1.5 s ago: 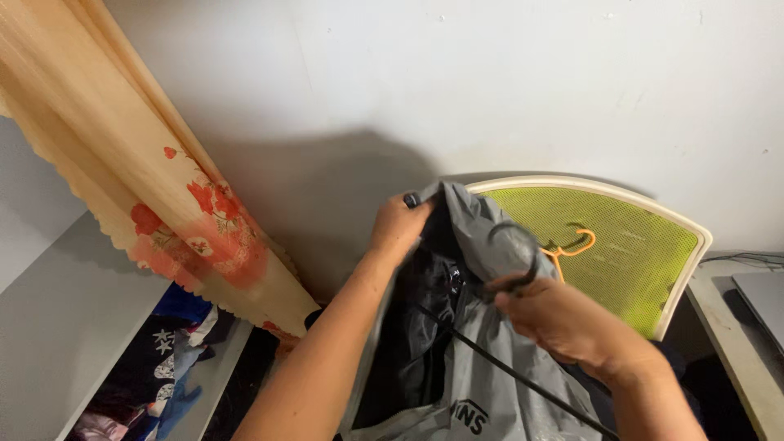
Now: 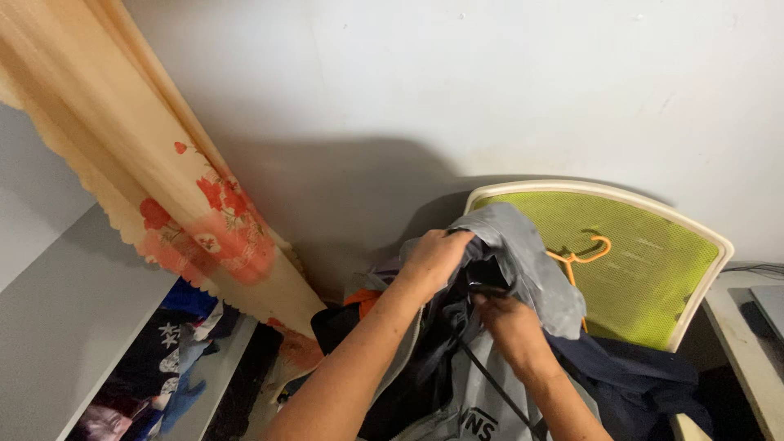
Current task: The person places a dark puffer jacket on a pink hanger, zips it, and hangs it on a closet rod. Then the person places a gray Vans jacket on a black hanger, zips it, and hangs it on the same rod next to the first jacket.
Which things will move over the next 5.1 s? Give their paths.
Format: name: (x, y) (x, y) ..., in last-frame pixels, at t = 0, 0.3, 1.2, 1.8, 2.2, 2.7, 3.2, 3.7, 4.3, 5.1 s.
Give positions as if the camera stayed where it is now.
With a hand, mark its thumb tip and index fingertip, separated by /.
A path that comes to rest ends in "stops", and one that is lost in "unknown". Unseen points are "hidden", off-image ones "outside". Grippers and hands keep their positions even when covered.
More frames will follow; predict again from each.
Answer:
gray Vans jacket: (484, 367) (476, 365) (466, 361) (478, 363) (482, 351) (459, 357) (459, 364) (452, 379) (510, 372) (655, 287)
black hanger: (488, 300) (515, 288) (497, 233) (466, 222) (476, 255) (475, 265) (500, 280) (494, 284) (608, 257) outside
left hand: (470, 234)/(462, 252) (500, 311)/(476, 260) (474, 233)/(475, 224) (446, 216)/(453, 212) (464, 252)/(459, 246) (450, 258)/(461, 244) (467, 318)/(463, 258) (421, 367)/(400, 337) (498, 334)/(491, 284) (549, 43)/outside
right hand: (478, 301)/(478, 306) (504, 284)/(504, 281) (482, 306)/(509, 301) (555, 315)/(554, 316) (592, 283)/(591, 281) (461, 299)/(480, 261) (508, 302)/(509, 284) (498, 325)/(505, 281) (613, 288)/(629, 280) outside

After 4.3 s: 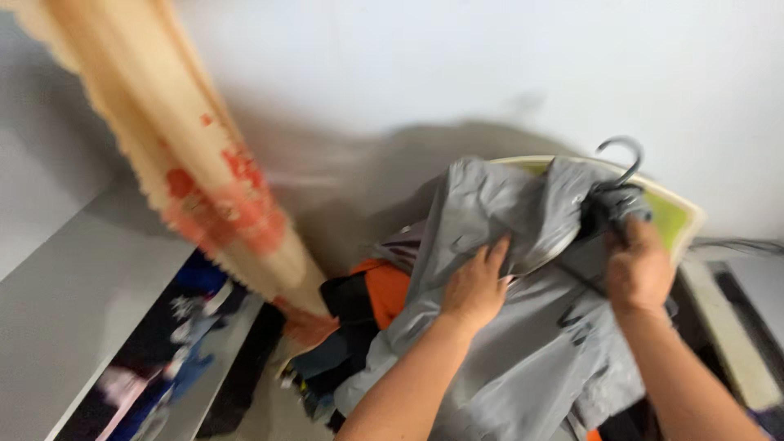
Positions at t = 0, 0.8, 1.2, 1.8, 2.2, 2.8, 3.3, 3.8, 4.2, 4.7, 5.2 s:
gray Vans jacket: (521, 312) (643, 206) (717, 193) (556, 248) (539, 250) (548, 253) (543, 259) (536, 257) (558, 260) (575, 250) (543, 257)
black hanger: (603, 211) outside (709, 55) (572, 130) (547, 178) (571, 171) (575, 184) (545, 182) (561, 187) (575, 151) (561, 143)
left hand: (510, 280)/(503, 236) (564, 7)/outside outside (461, 156)/(448, 136) (536, 186)/(492, 150) (571, 169)/(562, 159) (573, 183)/(566, 177) (551, 173)/(545, 172) (561, 182)/(553, 181) (572, 183)/(585, 170) (592, 303)/(561, 293)
right hand: (607, 236)/(621, 229) outside outside (616, 136)/(619, 128) (571, 182)/(563, 159) (562, 244)/(571, 237) (536, 259)/(580, 252) (649, 264)/(652, 247) (738, 252)/(721, 259) (573, 277)/(573, 259) (588, 325)/(576, 325)

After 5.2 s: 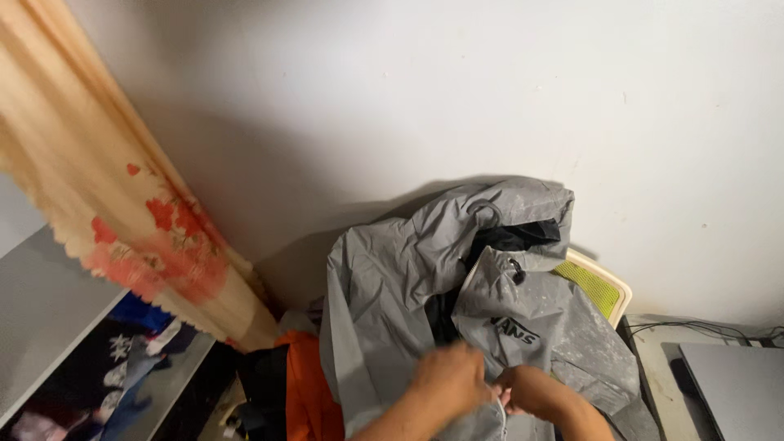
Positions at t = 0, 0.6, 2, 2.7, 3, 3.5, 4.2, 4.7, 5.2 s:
gray Vans jacket: (472, 331) (455, 336) (470, 367) (470, 362) (470, 363) (471, 365) (477, 394) (486, 396) (479, 361)
left hand: (497, 394)/(473, 378) outside/(459, 427) outside outside outside outside outside (461, 347)/(459, 347) outside/(489, 426)
right hand: (513, 406)/(503, 403) outside outside outside outside outside (471, 343)/(473, 338) (463, 318)/(471, 313) (506, 267)/(511, 262)

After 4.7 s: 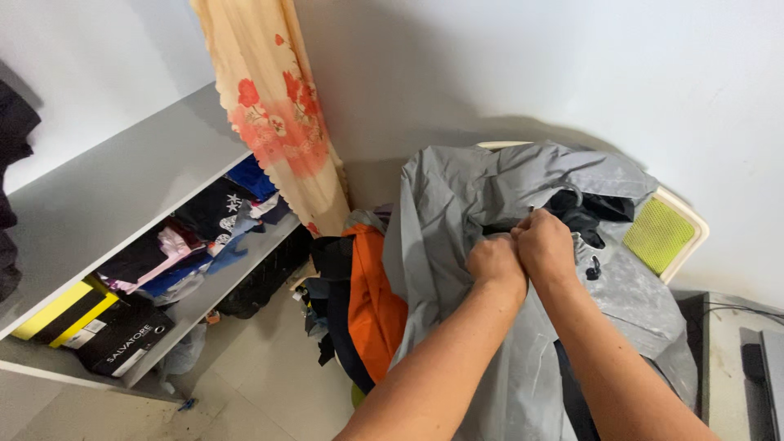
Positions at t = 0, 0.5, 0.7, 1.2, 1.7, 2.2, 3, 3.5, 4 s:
gray Vans jacket: (521, 300) (522, 265) (521, 290) (510, 295) (516, 290) (556, 280) (632, 197) (627, 188) (668, 193)
black hanger: hidden hidden hidden hidden (564, 219) (636, 158) outside outside outside
left hand: (508, 252)/(506, 254) (525, 336)/(517, 318) (517, 282)/(499, 261) (529, 227)/(519, 200) (539, 240)/(542, 215) (612, 129)/(580, 119) outside outside outside
right hand: (517, 230)/(526, 228) (572, 190)/(579, 186) (558, 211)/(563, 202) (592, 218)/(582, 212) (558, 227)/(566, 218) (643, 120)/(641, 122) outside outside outside

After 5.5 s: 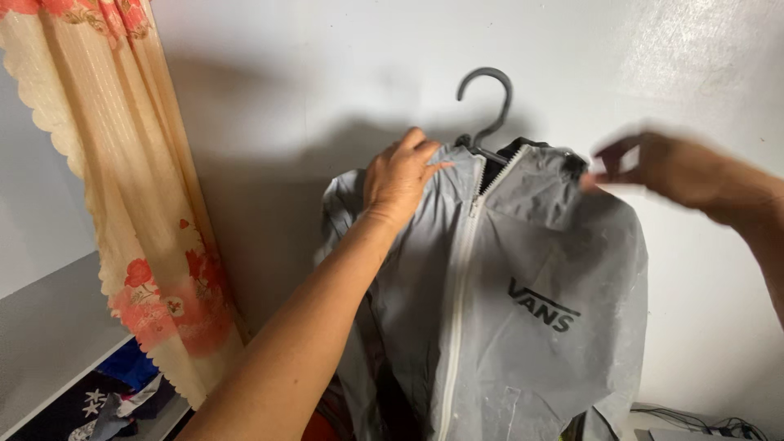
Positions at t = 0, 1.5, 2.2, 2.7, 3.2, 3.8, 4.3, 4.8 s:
gray Vans jacket: (484, 312) (470, 265) (438, 293) (354, 313) (265, 317) outside outside outside
black hanger: (481, 147) (516, 58) (369, 90) (199, 89) outside hidden hidden hidden
left hand: (443, 168)/(438, 151) (339, 152)/(327, 154) (350, 113)/(334, 93) (191, 112)/(173, 91) (82, 85)/(14, 49) outside outside outside
right hand: (597, 169)/(595, 163) (594, 137)/(601, 128) (491, 139)/(492, 109) (420, 156)/(403, 143) (212, 108)/(181, 69) outside outside outside

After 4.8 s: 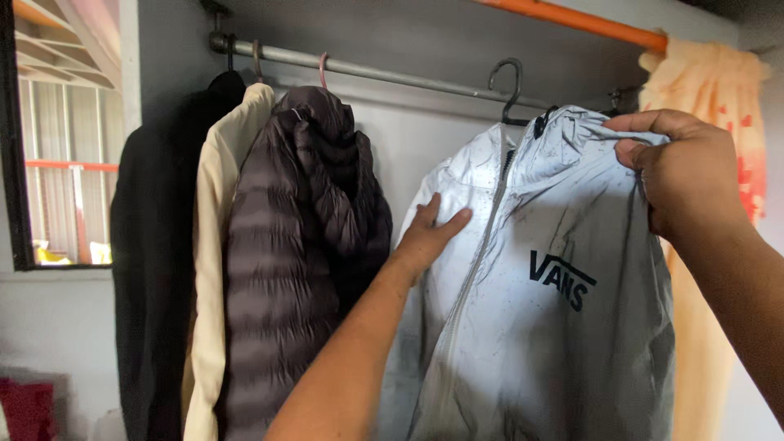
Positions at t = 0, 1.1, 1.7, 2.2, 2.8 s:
gray Vans jacket: (527, 294) (464, 254) (437, 253) (432, 257) (434, 248)
black hanger: (508, 119) (450, 160) (454, 171) stops
left hand: (468, 212)/(435, 197) (444, 178)/(430, 166) (424, 179)/(418, 166) (402, 184)/(400, 175) (407, 187)/(413, 161)
right hand: (619, 152)/(610, 129) (473, 164)/(469, 153) (470, 164)/(476, 153) (455, 237)/(451, 209) (501, 195)/(498, 170)

